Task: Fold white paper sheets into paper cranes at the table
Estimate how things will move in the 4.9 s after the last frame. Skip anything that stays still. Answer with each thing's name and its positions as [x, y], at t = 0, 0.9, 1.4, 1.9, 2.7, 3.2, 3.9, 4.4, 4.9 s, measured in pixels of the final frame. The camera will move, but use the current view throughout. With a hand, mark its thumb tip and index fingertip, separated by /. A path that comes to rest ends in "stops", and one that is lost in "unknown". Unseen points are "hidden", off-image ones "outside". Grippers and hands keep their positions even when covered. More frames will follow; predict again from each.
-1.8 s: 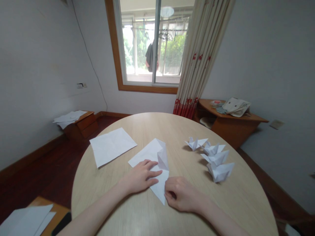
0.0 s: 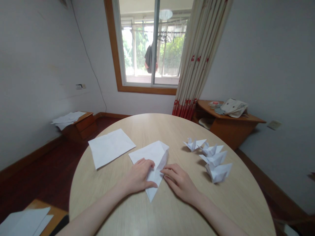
left hand: [157, 187]/[155, 169] [151, 184]/[160, 178] [147, 189]/[161, 183] [151, 176]/[159, 174] [151, 166]/[150, 165] [148, 161]/[149, 156] [160, 176]/[159, 173] stops
right hand: [167, 176]/[160, 173] [178, 170]/[168, 170] unknown

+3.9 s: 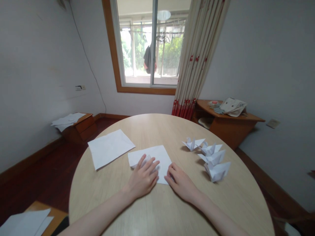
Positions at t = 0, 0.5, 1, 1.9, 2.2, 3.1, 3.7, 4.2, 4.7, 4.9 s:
right hand: [166, 175]/[168, 180] [167, 175]/[167, 179] [167, 174]/[167, 179] [168, 175]/[167, 178] [164, 177]/[165, 180] [168, 181]/[172, 188] [180, 187]/[183, 190] [186, 192]/[188, 192] [188, 192]/[190, 191] [179, 181]/[185, 185]

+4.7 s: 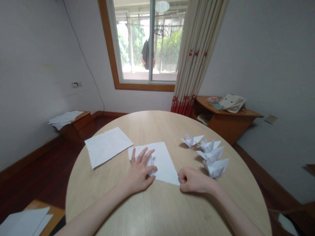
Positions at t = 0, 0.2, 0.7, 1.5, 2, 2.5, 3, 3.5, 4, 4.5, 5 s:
white paper square with creases: [154, 161] [154, 161] [153, 161] [153, 160] [154, 162] [155, 163] [156, 163] [156, 168] [158, 167] [159, 165] [160, 163]
left hand: [155, 176]/[156, 171] [156, 176]/[156, 171] [155, 175]/[159, 163] [151, 166]/[148, 170] [152, 179]/[154, 164] [148, 171]/[156, 166] [144, 168]/[155, 165] [143, 163]/[150, 162] [147, 167]/[153, 168] [154, 197]/[151, 181] [153, 187]/[151, 185]
right hand: [186, 188]/[188, 188] [178, 178]/[183, 182] [166, 171]/[158, 164] [167, 168]/[161, 162] [167, 169]/[161, 162] [165, 175]/[159, 165] [166, 179]/[157, 173] [165, 185]/[157, 185] [165, 191]/[155, 178] [169, 200]/[156, 175] [171, 187]/[160, 181]

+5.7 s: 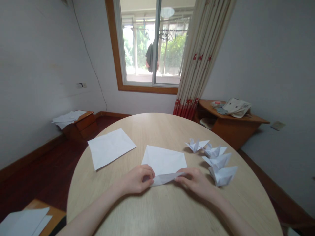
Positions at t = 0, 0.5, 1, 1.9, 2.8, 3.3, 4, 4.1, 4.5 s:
white paper square with creases: [164, 167] [164, 166] [163, 166] [159, 168] [157, 171] [156, 171] stops
left hand: [152, 181]/[151, 186] [155, 182]/[151, 183] [157, 182]/[155, 184] [159, 187]/[161, 179] [160, 196]/[165, 179] [161, 196]/[164, 179] [162, 192]/[164, 178] [161, 190]/[164, 179] [160, 188]/[165, 179]
right hand: [174, 178]/[173, 181] [177, 165]/[184, 173] [172, 170]/[173, 154] [170, 172]/[174, 154] [170, 169]/[174, 153] [169, 170]/[172, 154] [172, 170]/[174, 170] [172, 171]/[175, 175] [171, 176]/[174, 183]

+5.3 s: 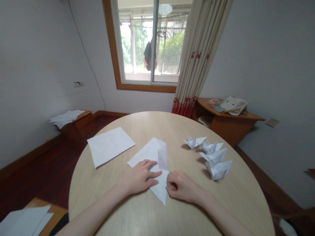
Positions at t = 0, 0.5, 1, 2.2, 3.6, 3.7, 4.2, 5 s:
white paper square with creases: [153, 167] [153, 167] [153, 167] [152, 165] [158, 162] [158, 162] [158, 162] [156, 159]
left hand: [158, 182]/[163, 175] [158, 182]/[163, 175] [157, 182]/[163, 174] [157, 183]/[160, 173] [160, 186]/[164, 177] [161, 187]/[164, 178] [162, 201]/[166, 179] [156, 170]/[153, 178]
right hand: [171, 188]/[174, 192] [171, 199]/[174, 201] [171, 204]/[175, 206] [164, 176]/[170, 184] [169, 175]/[166, 175] [168, 178]/[164, 176] [169, 175]/[165, 177] [169, 169]/[167, 174]

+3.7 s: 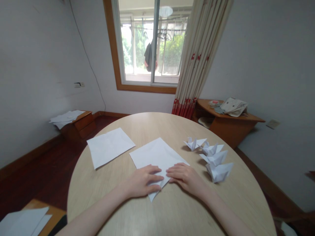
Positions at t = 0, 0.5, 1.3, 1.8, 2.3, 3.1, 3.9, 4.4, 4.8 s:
left hand: [161, 189]/[165, 180] [162, 204]/[167, 181] [156, 172]/[153, 179] [151, 163]/[150, 168] [152, 166]/[156, 160] [160, 174]/[161, 171] [160, 177]/[159, 176] [160, 177]/[161, 175] [156, 179]/[161, 175]
right hand: [168, 180]/[165, 178] [169, 177]/[165, 179] [169, 171]/[167, 176] [169, 169]/[172, 175] [168, 170]/[171, 176] [168, 171]/[170, 175] [168, 171]/[169, 175] stops

